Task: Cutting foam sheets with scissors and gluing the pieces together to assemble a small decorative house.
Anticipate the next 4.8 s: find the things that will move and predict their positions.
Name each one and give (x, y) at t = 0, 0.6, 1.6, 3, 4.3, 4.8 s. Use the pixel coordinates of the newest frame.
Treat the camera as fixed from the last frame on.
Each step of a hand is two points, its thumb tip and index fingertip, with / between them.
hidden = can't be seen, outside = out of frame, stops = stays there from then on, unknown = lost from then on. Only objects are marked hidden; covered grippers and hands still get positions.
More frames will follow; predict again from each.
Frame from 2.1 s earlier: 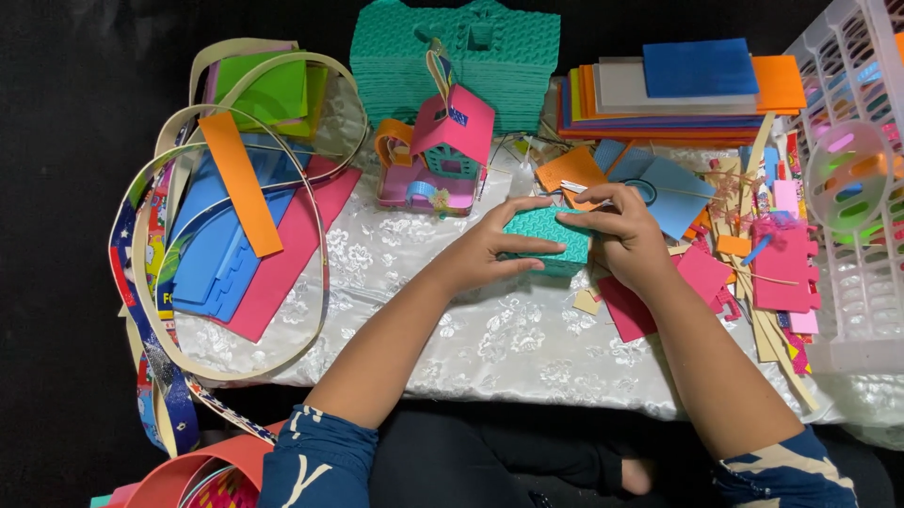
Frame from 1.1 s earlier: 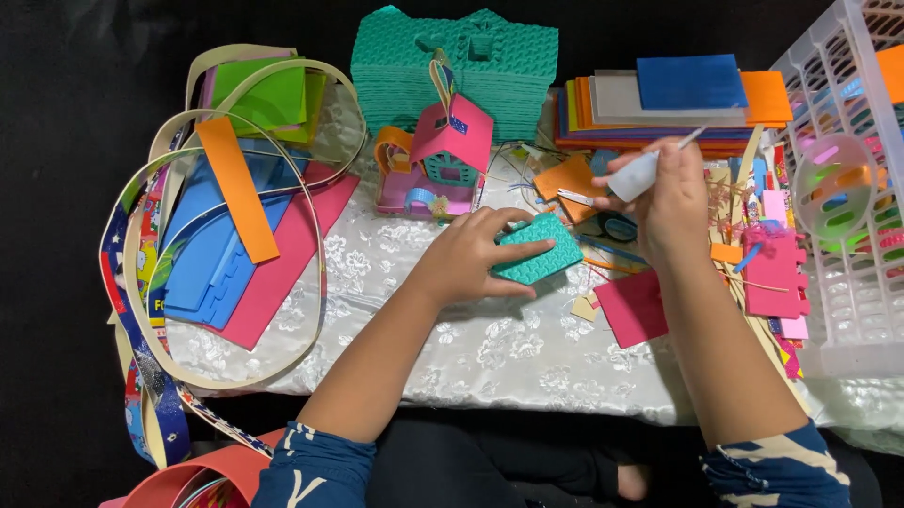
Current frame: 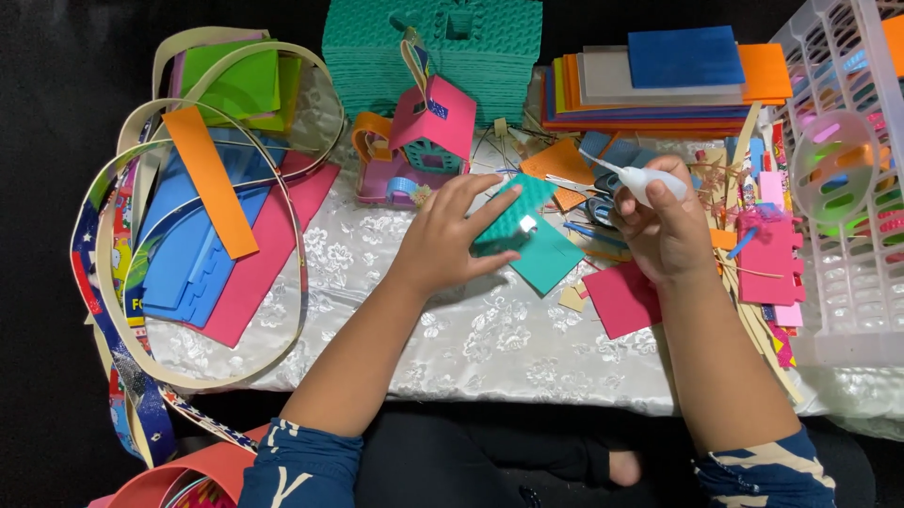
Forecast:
teal foam house wall piece: (525, 230) (508, 219) (501, 204) stops
small white glue bottle: (651, 185) (670, 172) (617, 205) (621, 209) (654, 191) (659, 186)
left hand: (518, 255)/(520, 192) (544, 294)/(553, 251) (532, 268)/(500, 270) stops
right hand: (652, 183)/(650, 173) (678, 166)/(671, 164) (607, 205)/(596, 200) (606, 210)/(609, 205) (644, 187)/(648, 181) (647, 181)/(653, 174)

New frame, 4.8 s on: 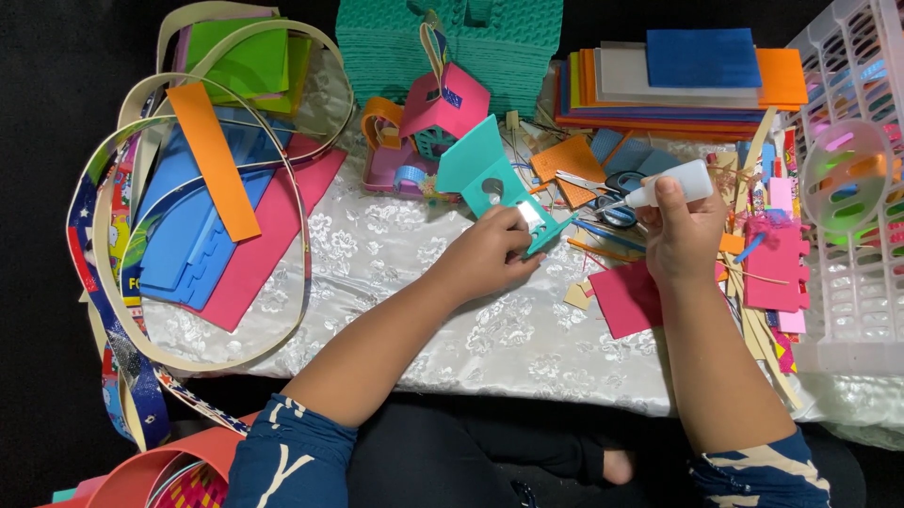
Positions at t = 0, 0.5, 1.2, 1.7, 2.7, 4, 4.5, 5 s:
teal foam house wall piece: (511, 199) (510, 199) (511, 198) (511, 200) (527, 251) (568, 232) (556, 241) (554, 254)
small white glue bottle: (674, 185) (678, 185) (657, 195) (667, 189) (511, 123) (503, 135) stops
left hand: (538, 258)/(508, 262) (538, 257)/(509, 263) (537, 260)/(508, 263) (537, 263)/(510, 264) (512, 323)/(505, 304) (509, 262)/(521, 236) (513, 250)/(525, 232) (529, 306)/(533, 239)
right hand: (662, 179)/(666, 173) (667, 178)/(671, 170) (646, 192)/(650, 183) (659, 186)/(655, 184) (518, 122)/(521, 96) (611, 213)/(614, 170) (571, 253)/(575, 189) (587, 309)/(570, 218)

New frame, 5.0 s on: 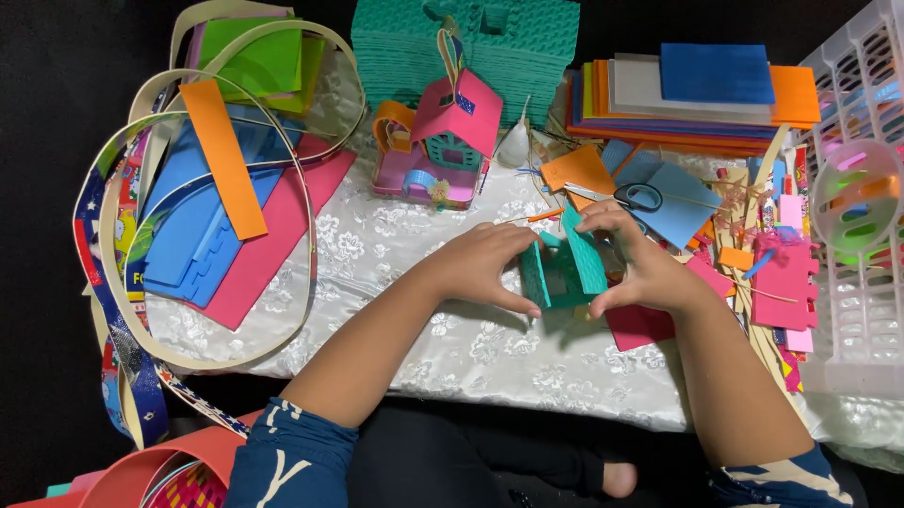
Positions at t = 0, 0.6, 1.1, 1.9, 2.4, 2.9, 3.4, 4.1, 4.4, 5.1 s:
left hand: (537, 317)/(542, 250) (552, 315)/(560, 214) (556, 316)/(561, 216) (551, 306)/(563, 217) (551, 309)/(562, 218) (556, 311)/(564, 217) (559, 313)/(563, 217) (560, 312)/(561, 219) (558, 311)/(562, 217) (552, 305)/(556, 203)
right hand: (594, 322)/(581, 229) (595, 262)/(607, 239) (592, 253)/(605, 233) (579, 258)/(589, 235) (578, 258)/(588, 237) (584, 258)/(596, 239) (584, 259)/(595, 239) (582, 260)/(589, 237) (582, 257)/(586, 233) (568, 254)/(574, 230)

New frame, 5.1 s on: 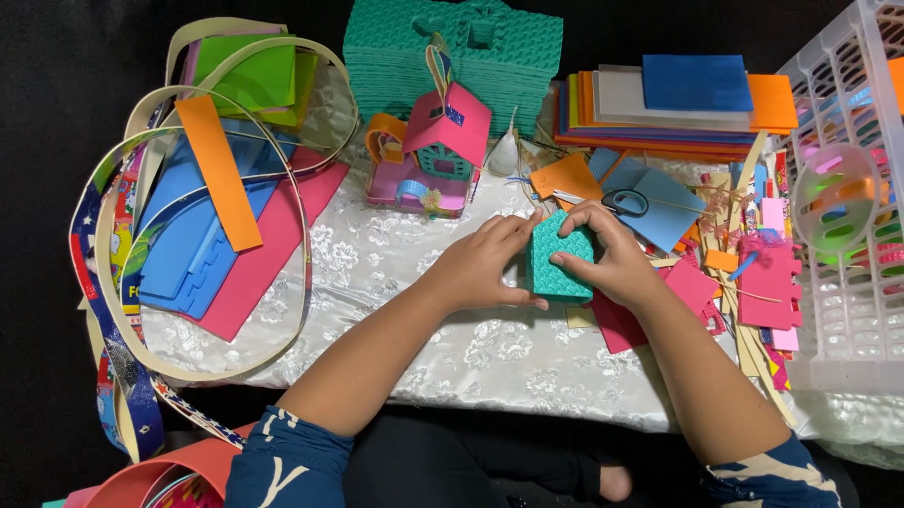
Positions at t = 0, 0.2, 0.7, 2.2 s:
left hand: (542, 308)/(543, 208) (541, 305)/(544, 209) (540, 299)/(542, 205) (522, 315)/(554, 281)

